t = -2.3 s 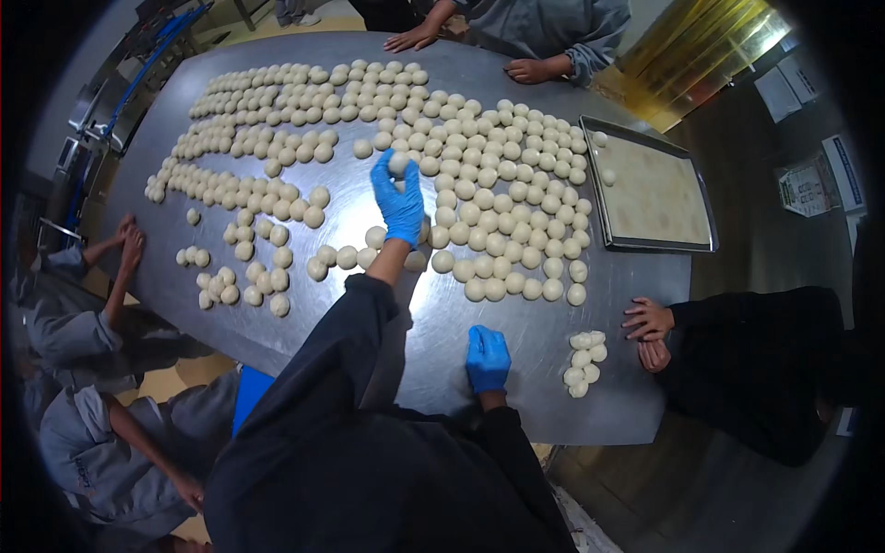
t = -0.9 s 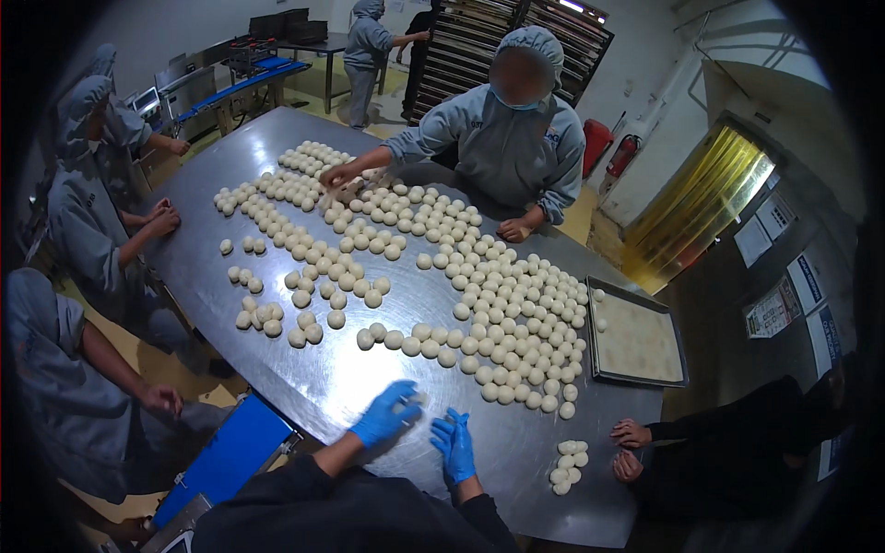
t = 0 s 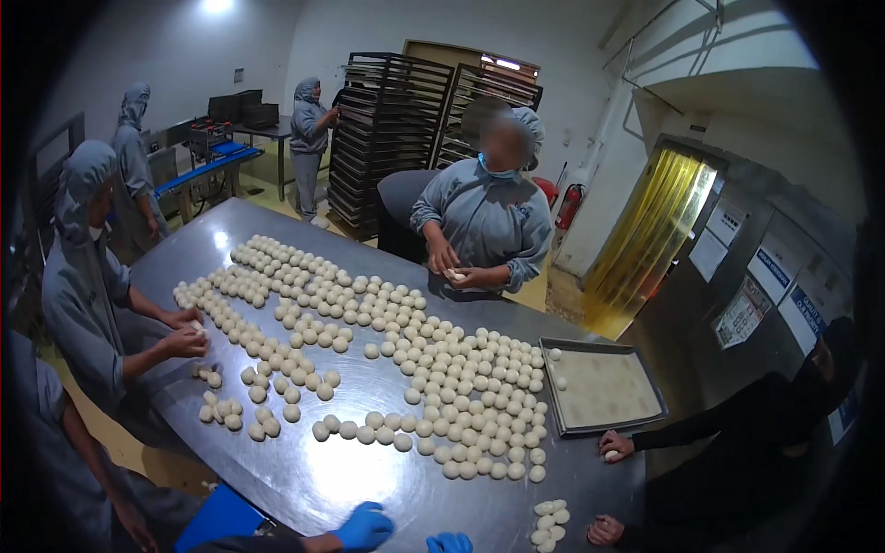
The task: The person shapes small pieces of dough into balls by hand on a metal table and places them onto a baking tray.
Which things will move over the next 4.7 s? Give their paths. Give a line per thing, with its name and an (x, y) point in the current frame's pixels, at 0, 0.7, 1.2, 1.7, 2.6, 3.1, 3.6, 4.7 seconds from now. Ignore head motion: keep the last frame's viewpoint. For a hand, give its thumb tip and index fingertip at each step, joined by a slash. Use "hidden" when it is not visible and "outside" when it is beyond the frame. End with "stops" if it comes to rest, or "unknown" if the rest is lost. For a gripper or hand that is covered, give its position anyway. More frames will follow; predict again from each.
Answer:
left hand: (390, 533)/(389, 532) (383, 504)/(376, 506) (379, 528)/(371, 530) (412, 530)/(406, 524) (408, 507)/(403, 500) (384, 512)/(377, 512) (390, 533)/(383, 534) (376, 505)/(366, 510)
right hand: (438, 526)/(447, 527) (459, 521)/(465, 528) (441, 539)/(447, 541) (426, 514)/(434, 519) (429, 502)/(439, 505) (456, 521)/(465, 525) (445, 535)/(452, 538) (454, 520)/(461, 525)

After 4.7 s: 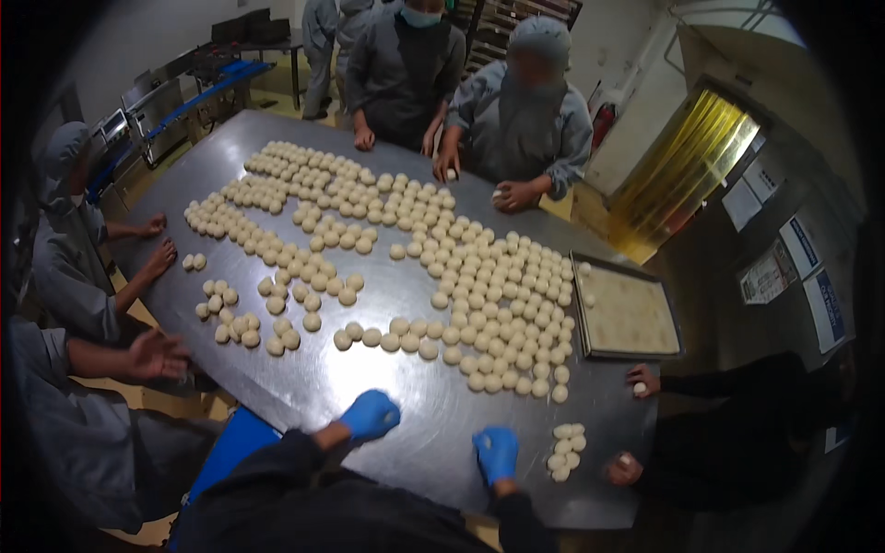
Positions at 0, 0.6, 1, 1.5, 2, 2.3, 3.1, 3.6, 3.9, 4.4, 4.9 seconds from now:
round white dough ball: hidden hidden hidden hidden (407, 413) hidden hidden hidden hidden (403, 415) (427, 417)
round white dough ball: (487, 441) hidden hidden hidden hidden hidden hidden hidden hidden (475, 425) (415, 418)
left hand: (398, 418)/(387, 423) (430, 439)/(425, 442) (430, 443)/(424, 443) (441, 424)/(435, 419) (414, 416)/(409, 418) (441, 423)/(435, 422) (445, 423)/(438, 421) (438, 408)/(432, 407) (417, 432)/(415, 432) (389, 437)/(390, 396) (424, 431)/(432, 410)
right hand: (475, 436)/(482, 441) (449, 420)/(455, 423) (449, 422)/(455, 426) (456, 408)/(462, 411) (469, 413)/(478, 420) (451, 407)/(457, 412) (450, 407)/(456, 409) (461, 399)/(468, 402) (457, 433)/(462, 435) (466, 433)/(473, 416) (471, 426)/(477, 419)

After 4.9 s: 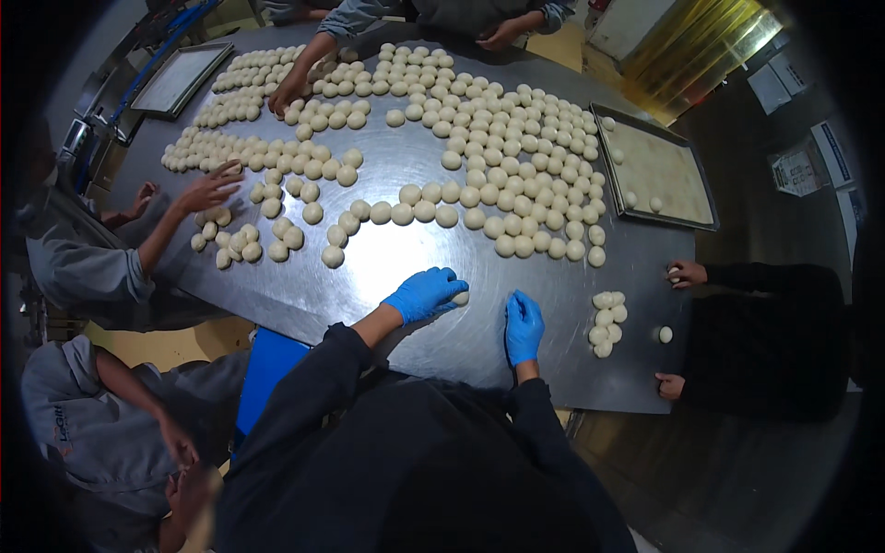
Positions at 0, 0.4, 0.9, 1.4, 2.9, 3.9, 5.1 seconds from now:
round white dough ball: (458, 296) (424, 124) (434, 157) stops
round white dough ball: (445, 299) (420, 142) (454, 161) stops
bunch of white dough pieces: (362, 214) (362, 214) (362, 214) (350, 222) (570, 304) stops
round white dough ball: hidden hidden hidden hidden (298, 226) (478, 298) (399, 290)
round white dough ball: hidden hidden hidden hidden hidden (489, 278) (471, 255)
large white dough ball: hidden hidden hidden hidden hidden (482, 265) (420, 247)
round white dough ball: hidden hidden hidden hidden hidden (548, 282) (515, 269)
left hand: (456, 312)/(463, 287) (433, 128)/(412, 117) (408, 256)/(398, 237) (359, 247)/(339, 222) (309, 231)/(293, 218) (479, 269)/(488, 262) (410, 302)/(407, 283)
right hand: (506, 301)/(512, 293) (503, 303)/(506, 302) (500, 293)/(500, 292) (367, 223)/(356, 203) (468, 312)/(486, 283) (552, 303)/(567, 290) (457, 289)/(474, 264)

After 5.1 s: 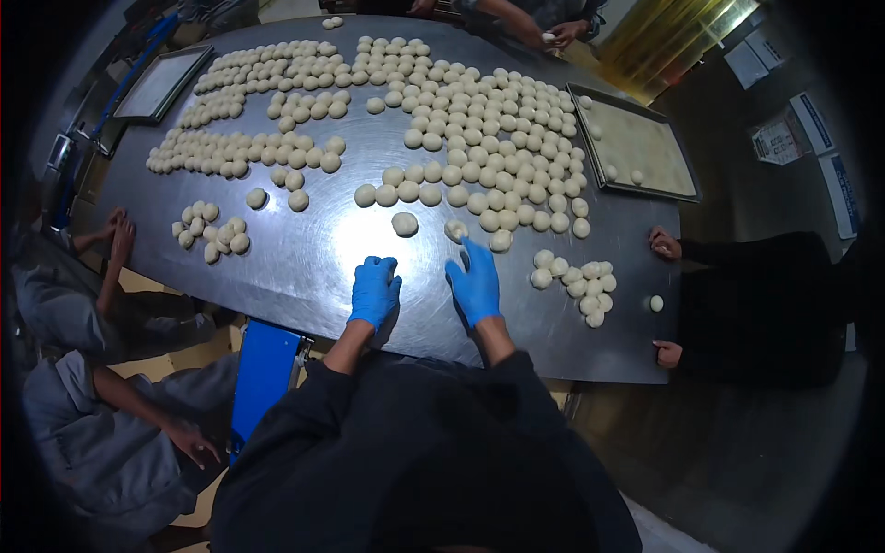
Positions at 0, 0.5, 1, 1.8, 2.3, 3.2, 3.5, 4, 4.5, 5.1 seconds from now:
left hand: (398, 283)/(395, 264) (437, 321)/(437, 310) (451, 307)/(446, 303) (449, 323)/(442, 319) (449, 301)/(441, 296) (441, 285)/(436, 280) (452, 294)/(443, 291) (435, 284)/(426, 277) (414, 297)/(409, 299) (448, 296)/(441, 295)
right hand: (445, 265)/(460, 240) (466, 319)/(470, 309) (476, 290)/(482, 296) (472, 318)/(477, 318) (467, 298)/(472, 302) (470, 287)/(477, 290) (468, 280)/(476, 285) (473, 279)/(477, 283) (482, 299)/(487, 302) (460, 282)/(464, 284)

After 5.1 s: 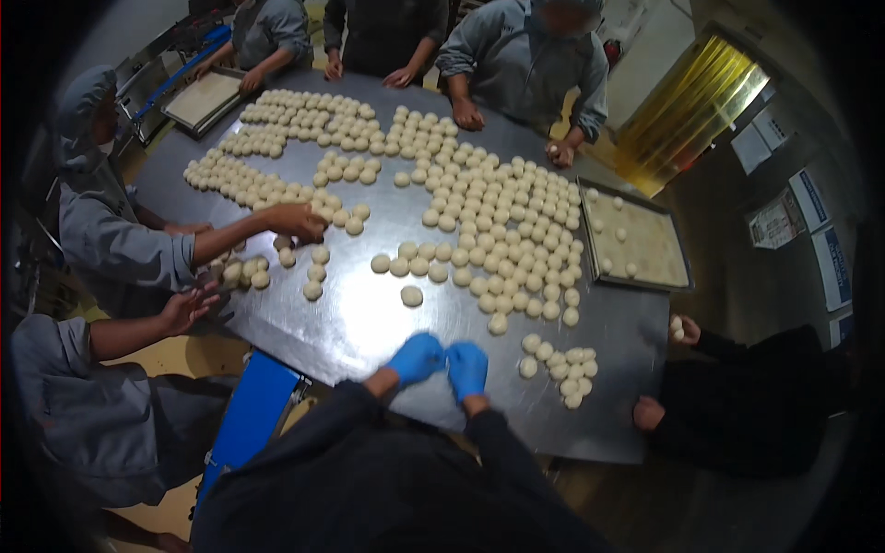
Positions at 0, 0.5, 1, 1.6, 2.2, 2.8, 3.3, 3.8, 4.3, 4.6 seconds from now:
round white dough ball: hidden hidden (391, 363) (388, 360) (385, 357) (392, 355) (397, 353) (399, 260) (404, 202) (406, 202)
round white dough ball: hidden hidden hidden hidden hidden hidden (416, 355) (390, 274) (421, 210) (421, 210)
left hand: (440, 366)/(435, 364) (421, 355)/(417, 351) (398, 367)/(396, 367) (429, 364)/(423, 363) (401, 365)/(397, 363) (409, 374)/(409, 361) (395, 372)/(391, 335) (407, 273)/(403, 265) (409, 203)/(401, 197) (427, 316)/(423, 293)
right hand: (453, 355)/(456, 357) (465, 362)/(466, 365) (462, 376)/(466, 376) (440, 360)/(445, 362) (464, 371)/(469, 375) (448, 377)/(450, 369) (405, 368)/(416, 343) (461, 349)/(466, 344) (464, 351)/(473, 347) (485, 327)/(504, 332)

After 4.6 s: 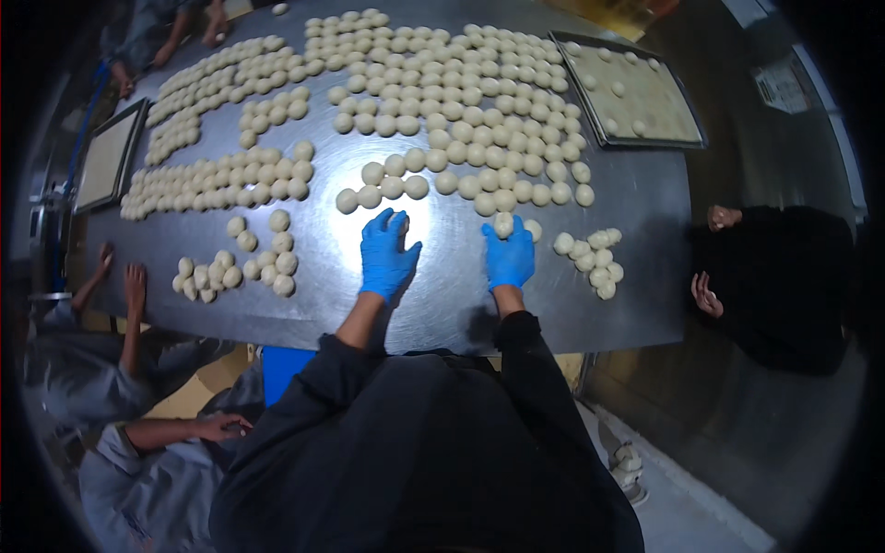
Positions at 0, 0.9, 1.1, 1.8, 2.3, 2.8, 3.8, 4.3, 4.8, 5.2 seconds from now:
round white dough ball: (503, 224) (505, 315) hidden hidden hidden hidden hidden hidden hidden hidden
left hand: (418, 237)/(404, 213) (423, 318)/(421, 314) (432, 277)/(423, 273) (445, 300)/(442, 299) (441, 270)/(433, 267) (428, 291)/(419, 292) (444, 299)/(440, 298) (455, 280)/(448, 278) (444, 267)/(435, 263) (443, 269)/(430, 268)
right hand: (487, 226)/(510, 224) (480, 311)/(491, 303) (469, 274)/(476, 275) (462, 283)/(470, 285) (467, 256)/(472, 259) (488, 269)/(496, 276) (475, 279)/(483, 283) (465, 271)/(475, 274) (467, 256)/(478, 259) (467, 255)/(477, 257)

